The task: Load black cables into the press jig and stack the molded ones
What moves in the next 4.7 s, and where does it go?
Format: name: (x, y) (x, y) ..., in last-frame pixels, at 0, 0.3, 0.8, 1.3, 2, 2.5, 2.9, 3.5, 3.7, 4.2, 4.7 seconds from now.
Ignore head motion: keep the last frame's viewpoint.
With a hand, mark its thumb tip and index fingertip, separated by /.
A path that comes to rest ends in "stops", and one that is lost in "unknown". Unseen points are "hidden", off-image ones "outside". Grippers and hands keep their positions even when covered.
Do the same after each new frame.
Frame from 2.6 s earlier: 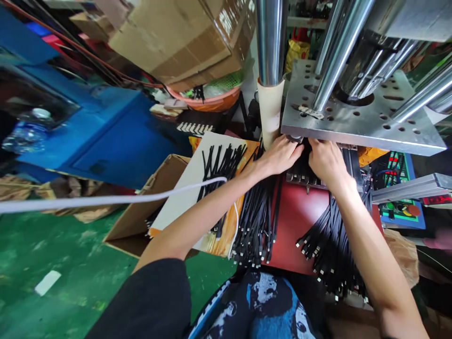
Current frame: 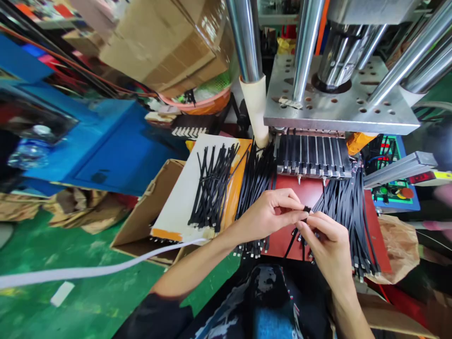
pair of flat black cables: (299, 229) (289, 206) (301, 152) stops
left hand: (312, 217)/(308, 222) (298, 167)/(297, 172) (292, 158)/(297, 143) (298, 181)/(305, 168) (306, 153)/(305, 138) (276, 175)/(270, 176) (264, 193)/(254, 204) (309, 258)/(297, 268) (310, 242)/(309, 236) (326, 216)/(325, 222) (335, 212)/(322, 213)
right hand: (298, 221)/(304, 236) (286, 237)/(293, 249) (299, 144)/(306, 152) (300, 141)/(304, 146) (314, 143)/(307, 135) (331, 186)/(335, 183) (340, 221)/(343, 228) (305, 241)/(303, 243) (308, 230)/(312, 248) (318, 239)/(310, 231) (309, 224)/(315, 239)

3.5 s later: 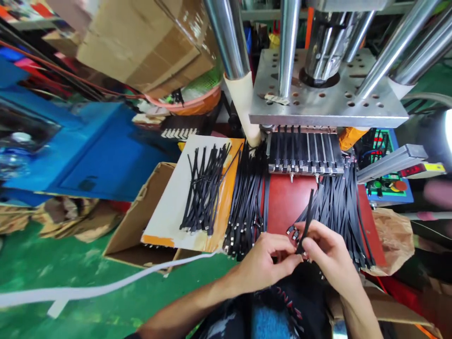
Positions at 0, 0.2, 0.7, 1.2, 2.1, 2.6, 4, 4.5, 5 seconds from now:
pair of flat black cables: (306, 224) (310, 217) (303, 230) (301, 233) (313, 145) (314, 145) (313, 149) stops
left hand: (303, 258)/(291, 269) (303, 242)/(303, 235) (318, 215)/(318, 221) (326, 210)/(314, 211) (301, 175)/(311, 171) (315, 184)/(318, 164) (253, 198)/(250, 204) (252, 188)/(240, 201) (287, 217)/(277, 230)
right hand: (298, 241)/(297, 243) (301, 229)/(306, 247) (312, 238)/(304, 230) (302, 223)/(308, 238) (308, 147)/(313, 153) (327, 159)/(315, 150) (325, 219)/(329, 226) (335, 227)/(335, 230) (293, 249)/(298, 262)

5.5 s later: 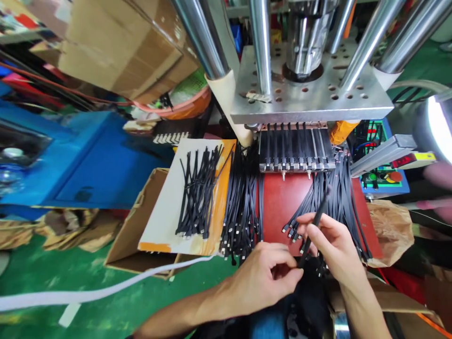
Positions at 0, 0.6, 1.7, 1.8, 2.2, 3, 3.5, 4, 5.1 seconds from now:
pair of flat black cables: (315, 224) (302, 235) (304, 231) (304, 231) (298, 235) (295, 230) (321, 151) (319, 143) (321, 140)
left hand: (300, 272)/(290, 282) (320, 222)/(316, 229) (311, 216)/(314, 216) (311, 216)/(314, 215) (310, 224)/(314, 221) (310, 202)/(310, 206) (308, 135)/(307, 138) (310, 171)/(318, 164) (320, 137)/(315, 128)
right hand: (303, 232)/(297, 228) (299, 233)/(301, 248) (311, 228)/(316, 218) (315, 229)/(323, 209) (301, 232)/(302, 235) (293, 230)/(297, 240) (327, 162)/(339, 172) (315, 139)/(319, 143) (327, 132)/(318, 125)

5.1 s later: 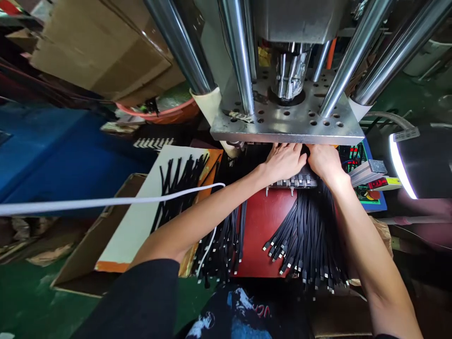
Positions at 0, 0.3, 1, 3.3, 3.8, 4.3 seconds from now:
single black cable: hidden hidden hidden (123, 303) (40, 291) hidden
left hand: (304, 157)/(300, 147) (304, 149)/(302, 142) (234, 270)/(236, 271) (111, 327)/outside outside/(94, 324) (188, 261)/(191, 277)
right hand: (311, 151)/(304, 144) (313, 147)/(306, 138) (323, 279)/(328, 289) unknown

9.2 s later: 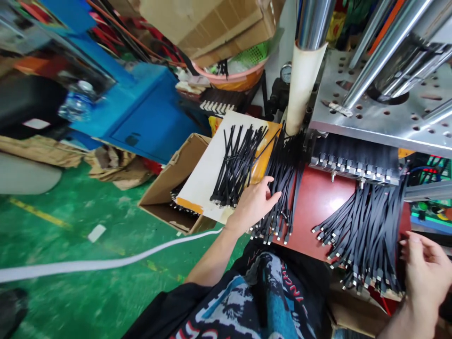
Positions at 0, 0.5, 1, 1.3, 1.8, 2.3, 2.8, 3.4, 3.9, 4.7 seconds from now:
bunch of molded black cables: (355, 157) (355, 157) (393, 173) outside (390, 321) (365, 308) (289, 239) (236, 168) stops
pair of flat black cables: hidden hidden hidden hidden hidden hidden hidden hidden (298, 212) (307, 219)
left hand: (279, 193)/(276, 183) (276, 205)/(279, 202) (289, 232)/(293, 230) (309, 213)/(311, 180) (375, 338)/(379, 334) outside (255, 275)/(257, 274) (220, 208)/(218, 186) (283, 267)/(290, 252) (310, 248)/(313, 259)
right hand: (409, 236)/(409, 232) (372, 180)/(373, 168) unknown

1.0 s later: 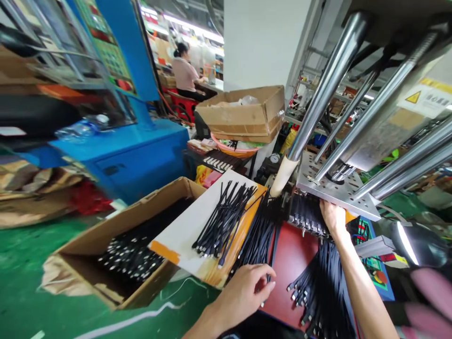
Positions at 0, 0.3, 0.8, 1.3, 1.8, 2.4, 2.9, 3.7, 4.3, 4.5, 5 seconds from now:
bunch of molded black cables: (328, 222) (341, 229) (344, 323) outside (273, 291) (228, 218) stops
pair of flat black cables: hidden hidden hidden hidden hidden hidden (277, 269) (287, 272) (300, 329) (308, 317) (303, 283)
left hand: (273, 285)/(275, 284) (294, 252)/(294, 231) outside outside (242, 329)/(239, 337) (214, 254)/(213, 232) (266, 327)/(270, 315) (291, 302)/(293, 322) (315, 321)/outside outside (314, 263)/(313, 271)

